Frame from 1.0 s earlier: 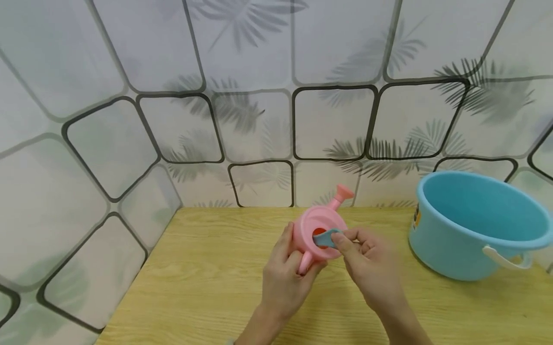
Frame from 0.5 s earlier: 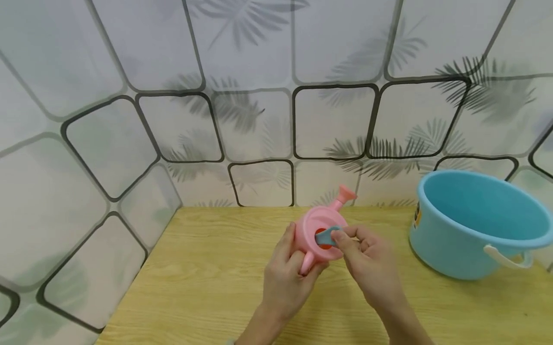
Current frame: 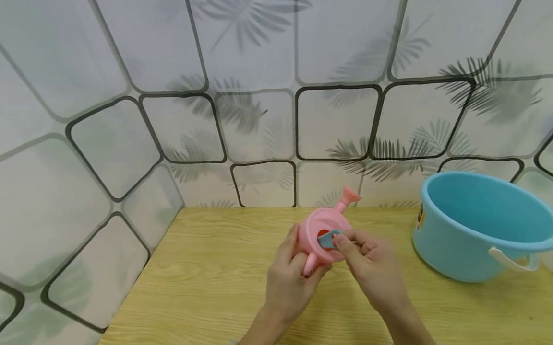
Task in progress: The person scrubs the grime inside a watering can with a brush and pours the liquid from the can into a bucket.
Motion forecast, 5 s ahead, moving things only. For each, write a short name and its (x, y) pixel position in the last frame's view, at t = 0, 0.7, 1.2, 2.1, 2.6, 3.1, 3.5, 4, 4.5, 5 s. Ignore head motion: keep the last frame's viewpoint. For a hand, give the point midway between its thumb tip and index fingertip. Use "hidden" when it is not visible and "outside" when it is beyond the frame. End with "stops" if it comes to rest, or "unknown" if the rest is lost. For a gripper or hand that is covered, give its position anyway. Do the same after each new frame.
small blue brush: (328, 240) (333, 241) (335, 239) (344, 240) (342, 240) (341, 238) (336, 238) (338, 237) (344, 237) (346, 241)
right hand: (334, 240) (341, 240) (339, 230) (358, 232) (358, 231) (357, 230) (351, 232) (353, 230) (358, 224) (359, 228)

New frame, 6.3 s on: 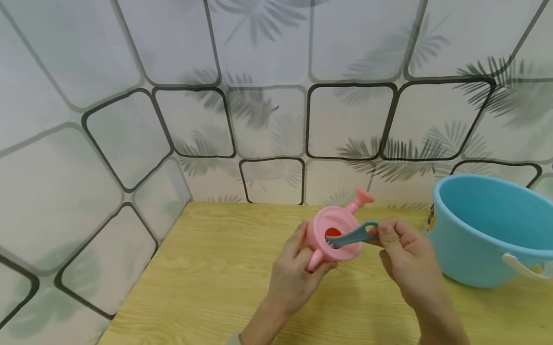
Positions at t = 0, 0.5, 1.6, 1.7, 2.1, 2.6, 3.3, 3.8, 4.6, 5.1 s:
small blue brush: (353, 236) (352, 239) (340, 239) (342, 238) stops
right hand: (372, 229) (369, 232) (353, 231) (355, 231) (351, 232) (359, 235) (360, 233) (357, 235) (362, 230) unknown

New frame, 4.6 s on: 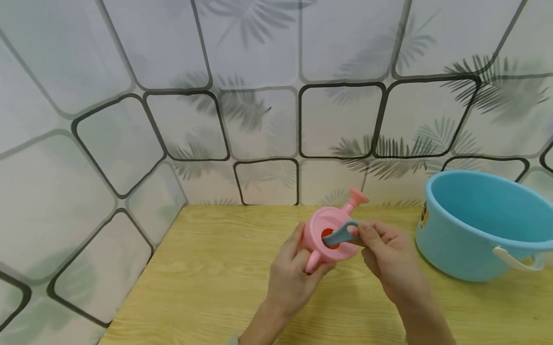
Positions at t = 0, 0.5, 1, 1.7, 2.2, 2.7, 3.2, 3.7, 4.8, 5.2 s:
pink watering can: (330, 234) (332, 235) (332, 234) (332, 235) (335, 235) (337, 237) stops
small blue brush: (339, 236) (337, 237) (336, 238) (349, 233) (353, 232) (348, 236) (344, 237) (345, 238) (350, 237) (350, 237)
left hand: (321, 266) (323, 268) (326, 263) (326, 265) (327, 267) (327, 267) (331, 270) (331, 271) (328, 270) (325, 267)

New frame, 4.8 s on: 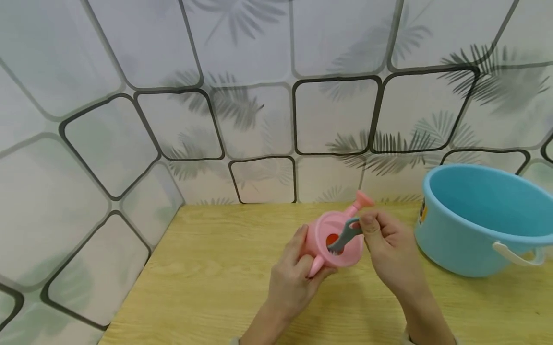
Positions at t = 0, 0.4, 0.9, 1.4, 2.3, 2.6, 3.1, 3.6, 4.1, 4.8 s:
pink watering can: (335, 239) (334, 238) (336, 239) (340, 245) (342, 248) (336, 243) (330, 238) stops
small blue brush: (345, 237) (345, 237) (342, 236) (346, 235) (347, 238) (338, 242) (340, 243) (332, 242) (336, 243) (330, 243)
right hand: (351, 222) (351, 223) (351, 223) (355, 217) (351, 222) (342, 230) (341, 232) (335, 234) (336, 234) (330, 240)

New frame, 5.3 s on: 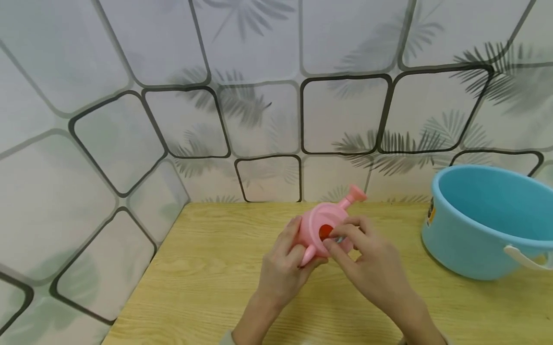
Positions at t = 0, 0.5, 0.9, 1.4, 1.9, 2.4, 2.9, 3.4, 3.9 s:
small blue brush: (338, 239) (345, 235) (340, 237) (342, 241) (331, 229) (335, 232) (340, 232) stops
left hand: (314, 258) (317, 260) (320, 262) (325, 266) (318, 261) (312, 257) (322, 264) stops
right hand: (327, 242) (339, 229) (337, 233) (345, 238) (336, 232) (336, 234) (344, 231) (344, 231) (349, 229)

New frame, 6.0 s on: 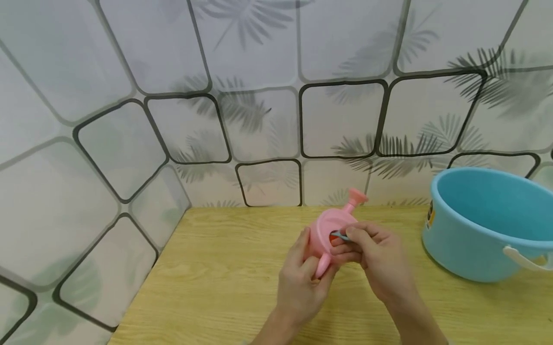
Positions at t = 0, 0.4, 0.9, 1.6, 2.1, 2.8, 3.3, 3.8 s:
small blue brush: (341, 236) (340, 236) (342, 238) (342, 237) (348, 241) (349, 242) (351, 245) (347, 241)
right hand: (344, 230) (343, 232) (346, 233) (343, 232) (358, 229) (356, 232) (356, 232) (343, 234)

